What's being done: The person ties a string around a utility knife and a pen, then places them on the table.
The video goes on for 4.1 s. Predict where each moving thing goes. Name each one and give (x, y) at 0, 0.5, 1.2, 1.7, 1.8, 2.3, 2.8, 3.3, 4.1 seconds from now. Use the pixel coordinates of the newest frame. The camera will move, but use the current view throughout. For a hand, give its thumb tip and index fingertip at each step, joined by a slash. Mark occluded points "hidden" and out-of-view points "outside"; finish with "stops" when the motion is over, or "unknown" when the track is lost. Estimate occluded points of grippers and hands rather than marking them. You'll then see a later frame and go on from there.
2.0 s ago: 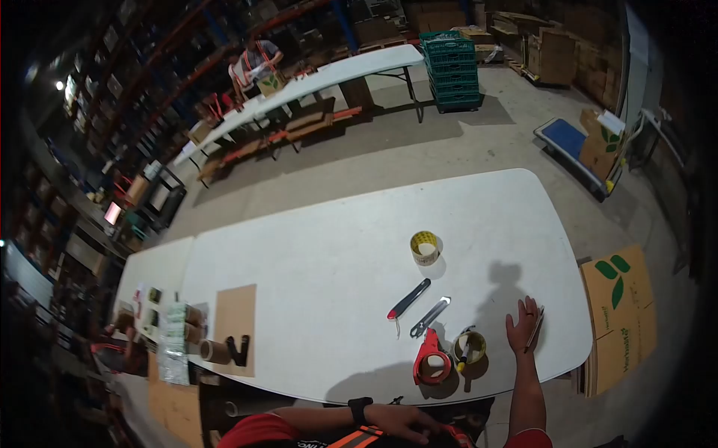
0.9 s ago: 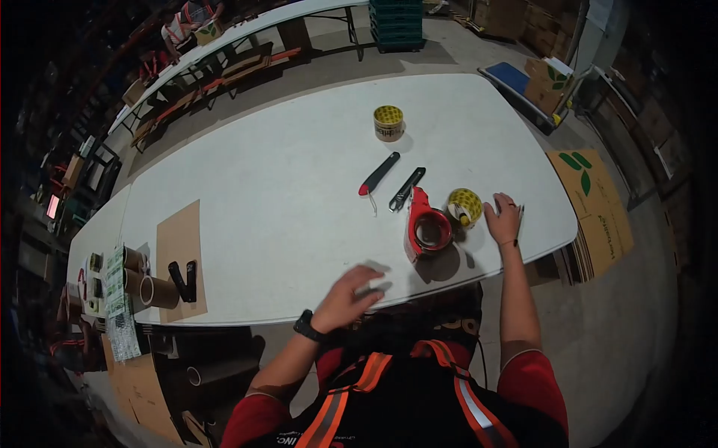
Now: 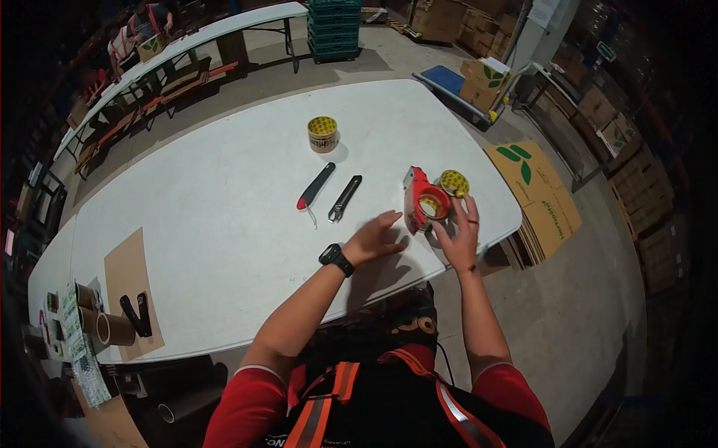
black and red utility knife with string: (316, 186) (316, 186) (355, 188) (354, 195) (353, 195) (352, 195) (352, 195) (352, 195) (271, 210)
black and silver utility knife: (346, 198) (346, 198) (365, 189) (365, 197) (365, 196) (364, 199) (368, 198) stops
thin black pen: (418, 263) (400, 256) (402, 245) (412, 243) (412, 243) (413, 243) (413, 242) (411, 246) (336, 242)
left hand: (400, 250)/(399, 211) (321, 218)/(306, 193) (341, 222)/(341, 208) (342, 236)/(339, 223) (340, 236)/(338, 223) (339, 236)/(337, 222) (339, 235)/(337, 222) (239, 243)/(230, 229) (260, 213)/(255, 205)
right hand: (436, 224)/(454, 198) (338, 244)/(350, 207) (344, 225)/(354, 197) (360, 214)/(362, 202) (361, 213)/(362, 204) (366, 213)/(365, 207) (370, 211)/(372, 206) (359, 213)/(364, 196) (279, 230)/(279, 206)

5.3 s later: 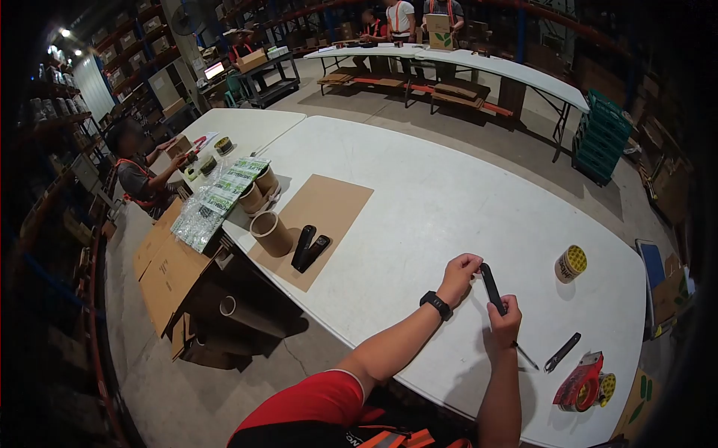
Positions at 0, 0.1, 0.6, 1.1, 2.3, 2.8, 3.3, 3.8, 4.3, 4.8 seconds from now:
left hand: (479, 258)/(483, 260) (480, 259)/(483, 261) (487, 263)/(490, 268) (486, 262)/(492, 262) (481, 259)/(485, 262) (476, 255)/(482, 259) (477, 256)/(482, 262) (478, 258)/(483, 267) (495, 274)/(498, 278) (495, 271)/(493, 278)
right hand: (491, 306)/(498, 302) (492, 306)/(499, 305) (493, 303)/(503, 289) (491, 304)/(497, 294) (497, 301)/(498, 295) (494, 303)/(495, 302) (494, 303)/(495, 302) (494, 303)/(495, 302) (500, 293)/(501, 292) (495, 294)/(498, 296)

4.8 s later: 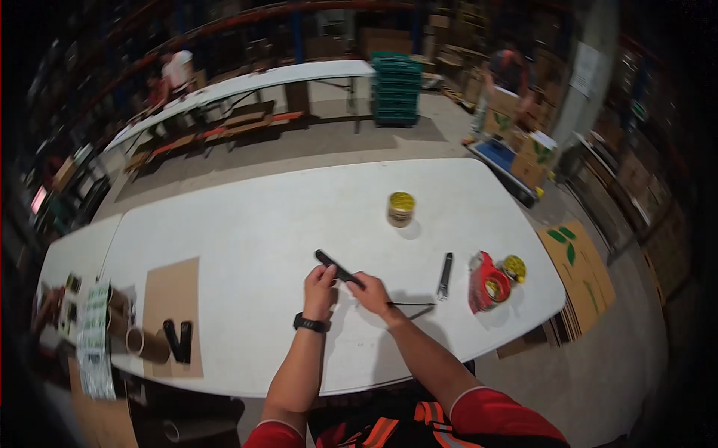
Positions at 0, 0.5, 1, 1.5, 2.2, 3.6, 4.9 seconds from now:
black and red utility knife with string: (339, 270) (336, 269) (334, 265) (343, 269) (332, 255) (352, 257) (369, 257)
left hand: (332, 266)/(335, 272) (343, 270)/(347, 276) (339, 269)/(343, 275) (339, 272)/(338, 268) (346, 274)/(343, 267) (357, 281)/(354, 265) (358, 291)/(354, 278)
right hand: (348, 282)/(352, 281) (351, 280)/(352, 287) (351, 280)/(352, 285) (349, 284)/(344, 276) (348, 288)/(343, 274) (351, 278)/(348, 268) (362, 264)/(365, 267)

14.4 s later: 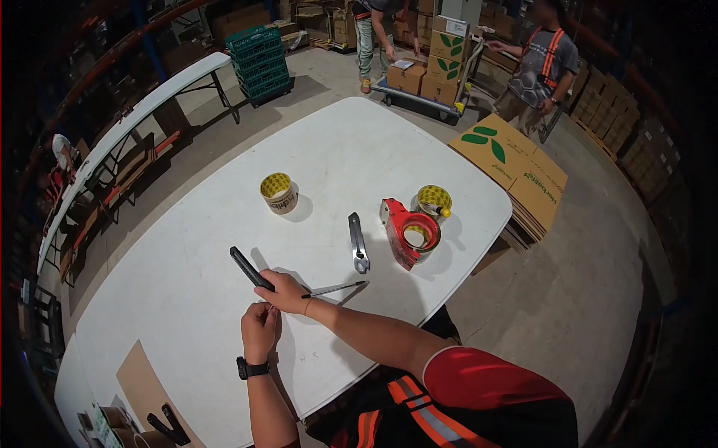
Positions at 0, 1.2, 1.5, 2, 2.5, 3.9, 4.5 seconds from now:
black and red utility knife with string: (250, 274) (250, 274) (250, 275) (250, 274) (250, 274) (270, 253) (278, 253)
right hand: (256, 290)/(263, 283) (256, 291)/(265, 284) (256, 291)/(266, 284) (256, 291)/(265, 284) (255, 290)/(265, 285) (276, 266)/(277, 275) (282, 254)/(280, 259)

